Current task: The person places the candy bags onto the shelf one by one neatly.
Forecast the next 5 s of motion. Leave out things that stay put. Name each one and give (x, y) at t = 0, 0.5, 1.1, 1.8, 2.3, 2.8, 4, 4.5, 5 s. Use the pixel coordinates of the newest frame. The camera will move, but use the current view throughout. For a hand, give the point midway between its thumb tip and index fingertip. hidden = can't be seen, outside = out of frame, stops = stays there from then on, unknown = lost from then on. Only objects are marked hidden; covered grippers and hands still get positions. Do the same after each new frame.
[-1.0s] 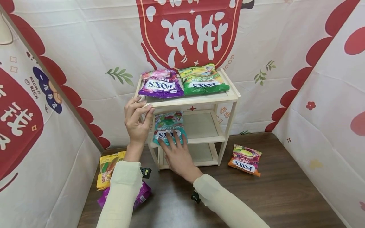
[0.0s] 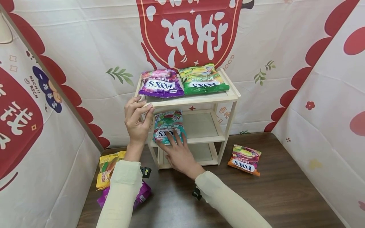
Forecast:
right hand: (167, 148) (166, 149) (168, 151) (166, 162) (174, 169) (196, 167) (243, 168) stops

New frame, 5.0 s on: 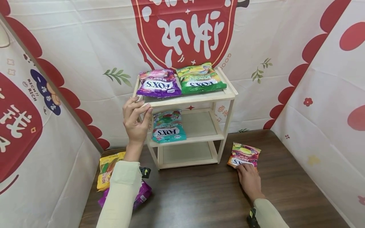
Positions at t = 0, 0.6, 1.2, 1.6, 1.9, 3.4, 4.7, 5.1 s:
red and orange Fox's fruits candy bag: (244, 157) (243, 161) (241, 166) (239, 171) (238, 174) (222, 189) (216, 191) (216, 191)
right hand: (243, 168) (242, 174) (239, 180) (237, 186) (235, 189) (216, 208) (218, 201) (222, 196)

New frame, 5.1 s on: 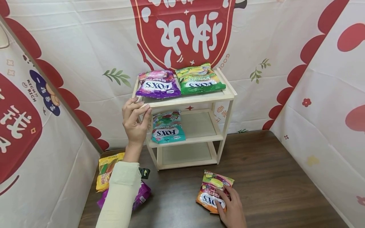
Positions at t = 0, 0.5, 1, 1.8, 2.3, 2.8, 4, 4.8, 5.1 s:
red and orange Fox's fruits candy bag: (215, 191) (212, 191) (209, 191) (209, 190) (209, 191) (208, 191) (206, 189) (205, 188) (206, 184)
right hand: (221, 196) (220, 195) (219, 194) (222, 187) (221, 190) (221, 189) (220, 184) (220, 183) (222, 178)

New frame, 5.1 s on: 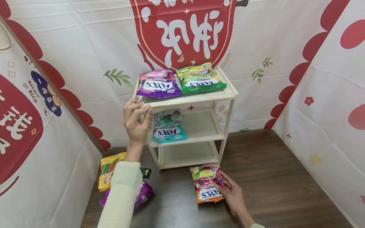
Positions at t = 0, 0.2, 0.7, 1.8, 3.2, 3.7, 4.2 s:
red and orange Fox's fruits candy bag: (208, 184) (208, 181) (210, 170) (209, 155) (203, 138) stops
right hand: (223, 178) (224, 175) (228, 166) (229, 150) (221, 134) (220, 134) (221, 140)

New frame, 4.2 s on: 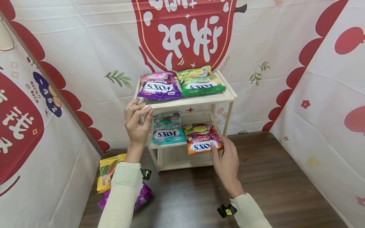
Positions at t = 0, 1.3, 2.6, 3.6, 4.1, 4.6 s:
red and orange Fox's fruits candy bag: (202, 138) (201, 133) (199, 126) stops
right hand: (220, 141) (203, 146) (198, 140) (208, 138) (241, 125) (243, 95)

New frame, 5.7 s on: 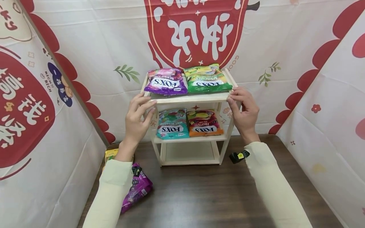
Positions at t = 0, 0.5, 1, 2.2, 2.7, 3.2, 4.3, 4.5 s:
purple grape candy bag: (133, 188) (133, 188) (133, 188) (133, 188) (138, 191) (143, 192) (156, 194) (159, 194)
left hand: (160, 105) (143, 114) (147, 148) (139, 176) (145, 178) (152, 180) (166, 182) (168, 182)

